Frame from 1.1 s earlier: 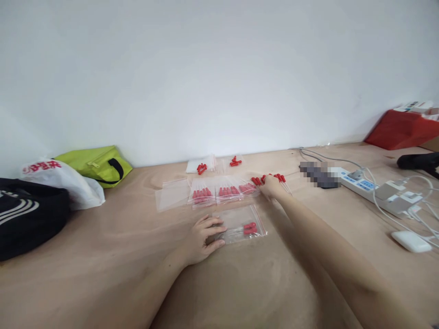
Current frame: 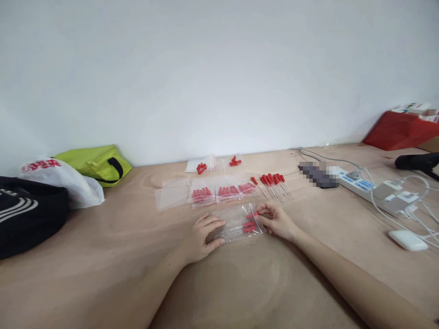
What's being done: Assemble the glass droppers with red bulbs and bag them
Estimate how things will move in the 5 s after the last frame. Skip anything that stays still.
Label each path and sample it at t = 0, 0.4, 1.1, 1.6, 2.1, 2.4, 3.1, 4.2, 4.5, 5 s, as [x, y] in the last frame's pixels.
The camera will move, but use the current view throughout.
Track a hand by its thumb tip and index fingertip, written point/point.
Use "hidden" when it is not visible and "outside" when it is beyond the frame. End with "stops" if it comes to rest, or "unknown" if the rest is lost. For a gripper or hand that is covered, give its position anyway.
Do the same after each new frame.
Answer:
glass dropper with red bulb: [259, 187] [259, 187] [264, 175] [275, 199] [264, 204] [250, 213] [237, 219] [237, 219] [237, 219] hidden
glass dropper with red bulb: hidden hidden hidden [267, 186] [267, 186] [267, 186] [267, 186] [270, 193] [271, 199] [251, 209]
right hand: [255, 216]/[256, 213] [260, 203]/[257, 206] [262, 177]/[261, 176] [277, 193]/[285, 187] [268, 198]/[274, 200] [253, 210]/[257, 210] [267, 193]/[265, 192] [269, 190]/[272, 179] [269, 197]/[277, 188] [256, 204]/[260, 202]

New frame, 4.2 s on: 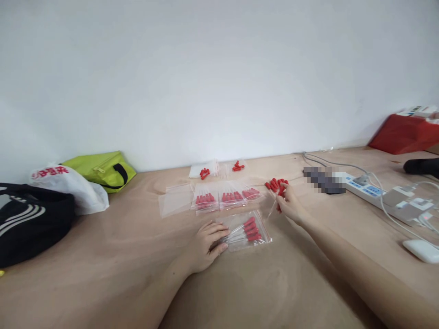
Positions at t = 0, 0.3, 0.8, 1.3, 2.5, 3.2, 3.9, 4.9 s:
clear zip bag: [244, 231] [244, 231] [244, 230] [243, 230] [254, 229] [256, 190] stops
clear zip bag: hidden hidden hidden hidden [175, 200] [177, 197] [166, 191] [236, 222]
glass dropper with red bulb: [276, 199] [277, 205] [257, 215] [243, 223] hidden hidden hidden hidden
left hand: [225, 245]/[231, 234] [226, 245]/[232, 234] [225, 245]/[230, 226] [225, 244]/[230, 227] [224, 245]/[231, 229] [182, 202]/[175, 196] [167, 198]/[167, 201] [240, 234]/[242, 223]
right hand: [274, 195]/[276, 184] [274, 202]/[282, 193] [261, 210]/[265, 208] [253, 217]/[250, 218] [264, 213]/[266, 217] [262, 184]/[265, 185] [265, 208]/[268, 206] [258, 224]/[259, 225]

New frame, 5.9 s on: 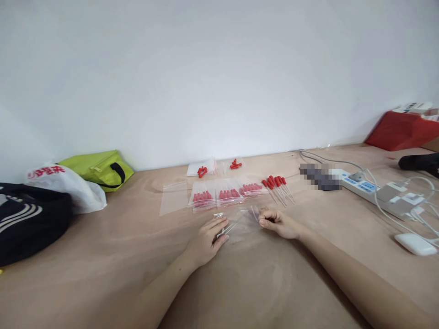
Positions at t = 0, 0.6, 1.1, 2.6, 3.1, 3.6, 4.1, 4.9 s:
glass dropper with red bulb: [287, 188] [287, 188] [286, 186] [245, 227] stops
glass dropper with red bulb: hidden hidden hidden [286, 187] [283, 186] [280, 185] [279, 190] [256, 218]
right hand: [260, 223]/[268, 231] [275, 193]/[270, 188] [280, 199]/[279, 182] [265, 214]/[265, 213] [273, 186]/[275, 188] [269, 187]/[271, 191] [276, 186]/[277, 180] [261, 217]/[260, 214]

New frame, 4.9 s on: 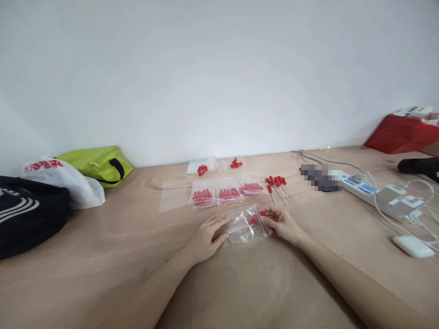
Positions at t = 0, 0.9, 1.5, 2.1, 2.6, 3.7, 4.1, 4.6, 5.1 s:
glass dropper with red bulb: [256, 217] [245, 224] [245, 224] hidden hidden hidden hidden hidden hidden
glass dropper with red bulb: [273, 196] [274, 195] [272, 204] [247, 220] [243, 222] [243, 222] hidden hidden hidden
glass dropper with red bulb: hidden hidden hidden [288, 188] [288, 188] [277, 201] [257, 210] [244, 216] [241, 217]
right hand: [261, 216]/[259, 214] [271, 193]/[269, 185] [272, 201]/[279, 194] [253, 218]/[254, 220] [261, 209]/[260, 210] [274, 196]/[282, 188] [263, 204]/[266, 203] [253, 216]/[254, 215] [258, 217]/[257, 212]

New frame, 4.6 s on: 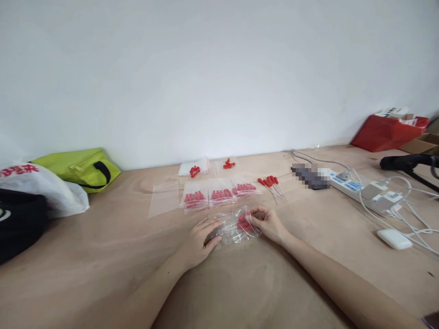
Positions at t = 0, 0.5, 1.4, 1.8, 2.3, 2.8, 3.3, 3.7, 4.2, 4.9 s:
glass dropper with red bulb: [280, 187] [280, 187] [280, 187] [278, 185] [270, 203] [263, 215] [260, 215] [250, 222] [239, 230] hidden
right hand: [246, 217]/[247, 217] [251, 218]/[250, 213] [257, 212]/[259, 212] [272, 192]/[273, 185] [267, 201]/[276, 182] [260, 212]/[265, 202] [265, 209]/[266, 206] [257, 220]/[260, 220] [250, 225]/[257, 227] [248, 222]/[257, 225]

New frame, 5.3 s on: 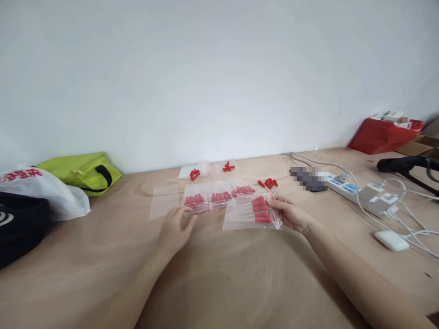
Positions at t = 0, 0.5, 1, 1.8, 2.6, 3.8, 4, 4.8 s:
clear zip bag: [252, 213] [232, 194] stops
clear zip bag: [164, 201] [158, 209] [209, 260] [236, 234] stops
left hand: [194, 216]/[192, 212] [164, 227]/[164, 215] [191, 296]/[208, 262] [226, 252]/[232, 245] stops
right hand: [268, 202]/[264, 201] [237, 192]/[239, 194] [251, 231]/[254, 233] [258, 232]/[260, 229] [258, 231]/[262, 227] [259, 228]/[266, 235] [259, 229]/[266, 239] [258, 225]/[262, 229]

